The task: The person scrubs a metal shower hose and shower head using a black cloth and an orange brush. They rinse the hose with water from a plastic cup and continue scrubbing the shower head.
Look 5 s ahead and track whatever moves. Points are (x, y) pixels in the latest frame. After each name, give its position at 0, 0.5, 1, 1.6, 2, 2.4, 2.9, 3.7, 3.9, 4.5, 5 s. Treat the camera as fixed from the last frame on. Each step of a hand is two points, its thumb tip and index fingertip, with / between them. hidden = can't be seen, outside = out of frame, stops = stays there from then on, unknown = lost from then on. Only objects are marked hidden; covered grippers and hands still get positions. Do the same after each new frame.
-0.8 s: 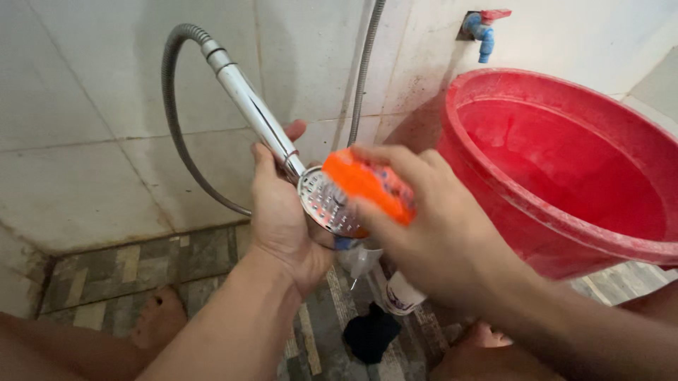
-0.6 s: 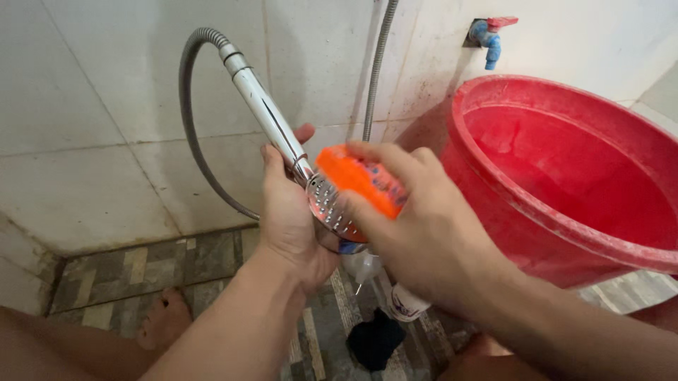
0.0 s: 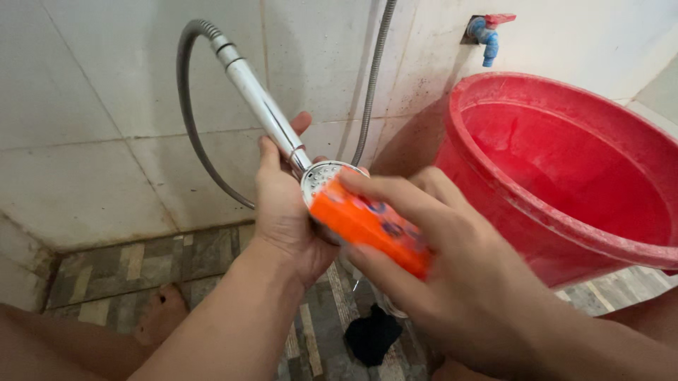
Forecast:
chrome shower head with hose: (293, 151) (283, 154) (295, 151) (302, 147) (295, 150) (286, 148) (292, 148) (291, 145) (298, 149) (291, 173) (293, 170)
orange scrub brush: (371, 226) (369, 220) (393, 222) (394, 226) (389, 223) (339, 186) (344, 198) (354, 213) (411, 222) (413, 244) (383, 213)
left hand: (262, 135)/(311, 117) (263, 142)/(303, 123) (274, 138)/(303, 113) (286, 125)/(319, 89) (278, 139)/(309, 108) (272, 144)/(307, 115) (273, 152)/(308, 121) (271, 129)/(302, 96) (285, 138)/(311, 105) (265, 159)/(308, 141) (259, 146)/(310, 126)
right hand: (373, 259)/(369, 195) (377, 263)/(349, 191) (380, 261)/(347, 186) (361, 267)/(320, 185) (368, 260)/(334, 182) (338, 235)/(312, 164) (344, 235)/(312, 168) (352, 256)/(322, 183) (375, 269)/(327, 193) (384, 261)/(387, 203) (357, 224)/(367, 189)

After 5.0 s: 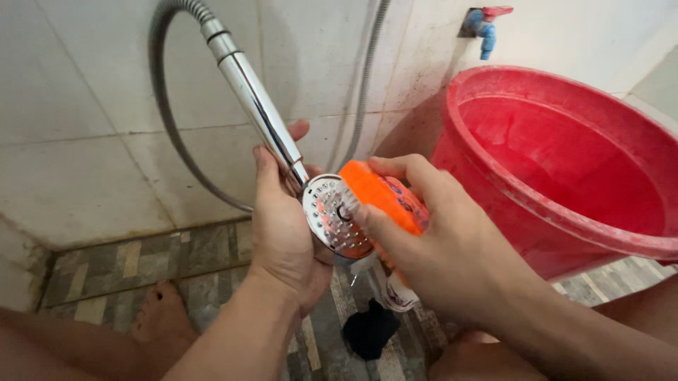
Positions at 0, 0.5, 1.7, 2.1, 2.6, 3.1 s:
chrome shower head with hose: (292, 162) (309, 160) (300, 156) (301, 156) (309, 165) (295, 165)
orange scrub brush: (383, 205) (373, 216) (384, 194) (371, 200) (384, 191) (388, 178)
left hand: (258, 138)/(310, 117) (282, 156)/(329, 137) (267, 145)/(310, 119) (268, 143)/(313, 120) (271, 139)/(318, 116) (258, 150)/(302, 127)
right hand: (358, 216)/(367, 181) (363, 212)/(376, 178) (374, 226)/(375, 179) (359, 215)/(363, 170) (336, 191)/(346, 146) (379, 213)/(379, 154)

